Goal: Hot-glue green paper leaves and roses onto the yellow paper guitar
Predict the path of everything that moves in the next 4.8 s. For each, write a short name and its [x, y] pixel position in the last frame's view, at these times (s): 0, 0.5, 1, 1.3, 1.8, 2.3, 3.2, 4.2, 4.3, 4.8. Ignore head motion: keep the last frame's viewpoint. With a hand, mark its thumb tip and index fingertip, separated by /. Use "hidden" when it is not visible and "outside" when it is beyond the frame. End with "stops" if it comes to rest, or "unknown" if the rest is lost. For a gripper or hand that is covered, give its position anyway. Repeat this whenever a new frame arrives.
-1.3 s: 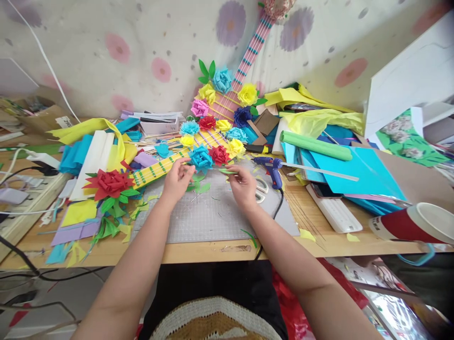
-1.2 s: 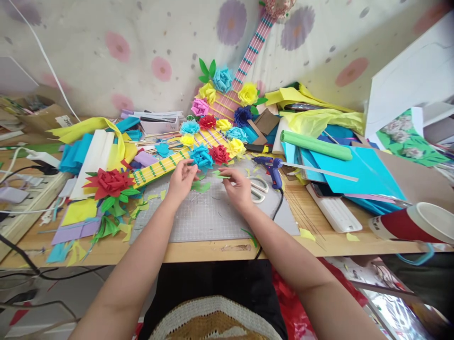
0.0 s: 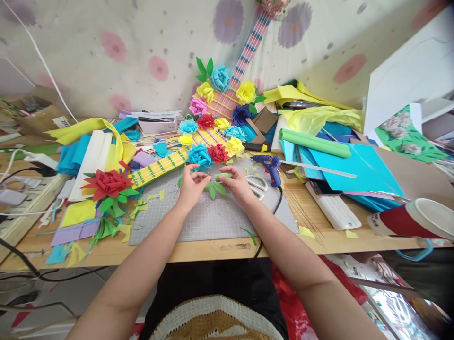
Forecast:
left hand: [211, 176]/[198, 167] [212, 176]/[198, 168] [213, 178]/[201, 170] [214, 179]/[202, 169] [214, 179]/[203, 170] [217, 180]/[208, 172] [217, 183]/[206, 172] [215, 180]/[200, 173] [214, 180]/[200, 174] [211, 178]/[196, 172]
right hand: [218, 177]/[222, 171] [215, 178]/[219, 174] [215, 180]/[217, 177] [214, 182]/[217, 178] [214, 183]/[215, 178] [216, 177]/[219, 179] [216, 177]/[219, 179] [216, 175]/[217, 177] [219, 173]/[221, 174] [268, 172]/[279, 175]

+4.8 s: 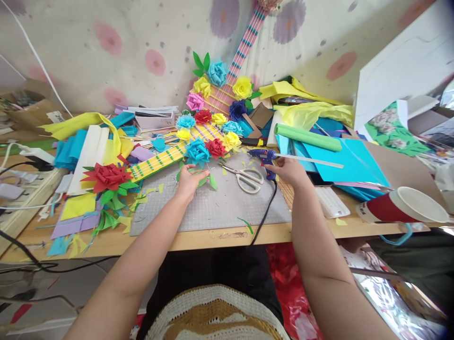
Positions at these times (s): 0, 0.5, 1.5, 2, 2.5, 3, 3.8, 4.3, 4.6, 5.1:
blue hot glue gun: [266, 158] [268, 147] [234, 172] [233, 172] [234, 172] [234, 172] [233, 173] [246, 165] [272, 152] [264, 158]
right hand: [264, 166]/[274, 168] [260, 152]/[255, 154] [230, 178]/[230, 176] [230, 178]/[231, 176] [229, 178]/[230, 177] [229, 178]/[231, 176] [229, 179]/[231, 176] [240, 172]/[241, 170] [264, 157]/[266, 164] [257, 165]/[270, 161]

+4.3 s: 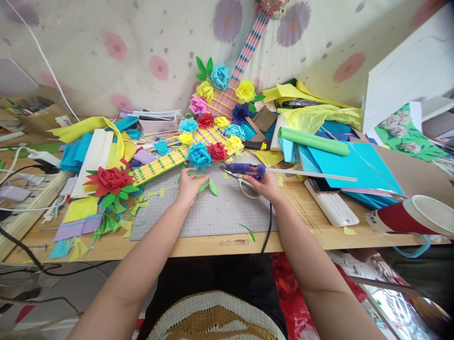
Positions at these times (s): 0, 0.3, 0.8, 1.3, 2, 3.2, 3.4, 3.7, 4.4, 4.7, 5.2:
blue hot glue gun: [248, 170] [276, 156] [268, 162] stops
right hand: [243, 176]/[244, 174] [267, 161]/[270, 168] [260, 169]/[274, 165] [260, 175]/[269, 181] [211, 171]/[213, 173] [210, 173]/[215, 173] [210, 173]/[214, 173] [211, 172]/[215, 173] [215, 171]/[219, 173] [214, 173]/[217, 175] [219, 162]/[217, 169]

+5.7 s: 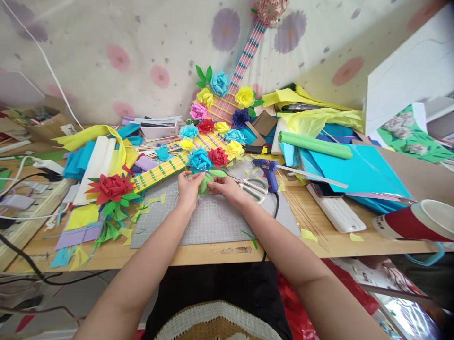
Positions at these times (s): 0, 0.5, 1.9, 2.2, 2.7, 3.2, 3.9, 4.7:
blue hot glue gun: [267, 168] [267, 168] [267, 168] [275, 158] [241, 175] stops
sprig of green paper leaves: [210, 178] [228, 174] [212, 187] stops
left hand: [204, 172]/[190, 173] [200, 161]/[194, 158] [208, 183]/[199, 171] stops
right hand: [205, 184]/[207, 184] [225, 181]/[230, 181] [260, 178]/[268, 179] [264, 167]/[267, 167] [237, 181]/[244, 188] stops

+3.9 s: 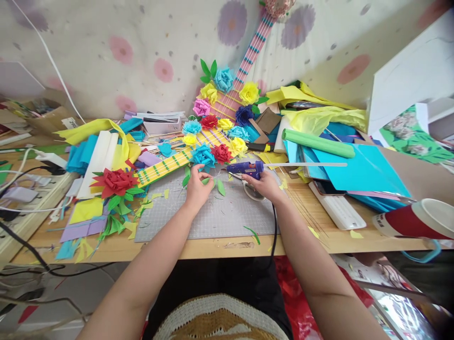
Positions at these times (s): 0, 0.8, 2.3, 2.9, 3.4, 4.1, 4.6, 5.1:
blue hot glue gun: [248, 169] [246, 172] [248, 170] [246, 174] [247, 172] [248, 170] [279, 157] [272, 165]
right hand: [241, 176]/[248, 180] [241, 178]/[246, 183] [243, 177]/[245, 180] [242, 180]/[248, 186] [242, 179]/[245, 180] [243, 178]/[246, 179] [269, 162]/[268, 171] [265, 172]/[274, 171]

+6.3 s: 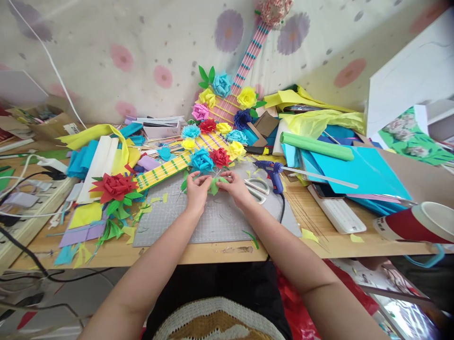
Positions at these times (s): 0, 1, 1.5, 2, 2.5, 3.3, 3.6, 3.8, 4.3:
sprig of green paper leaves: [216, 183] [225, 185] [217, 184] [218, 183] [221, 185] [214, 179] [215, 177] [217, 175] [214, 174]
left hand: [209, 176]/[198, 172] [208, 166]/[213, 152] [209, 163]/[211, 152] [207, 162]/[215, 162] [214, 166]/[215, 166] [209, 162]/[210, 161] stops
right hand: [216, 182]/[222, 176] [227, 185]/[231, 177] [218, 182]/[225, 177] [218, 182]/[226, 176] [222, 184]/[229, 178] [215, 178]/[223, 172] [216, 174]/[223, 170] stops

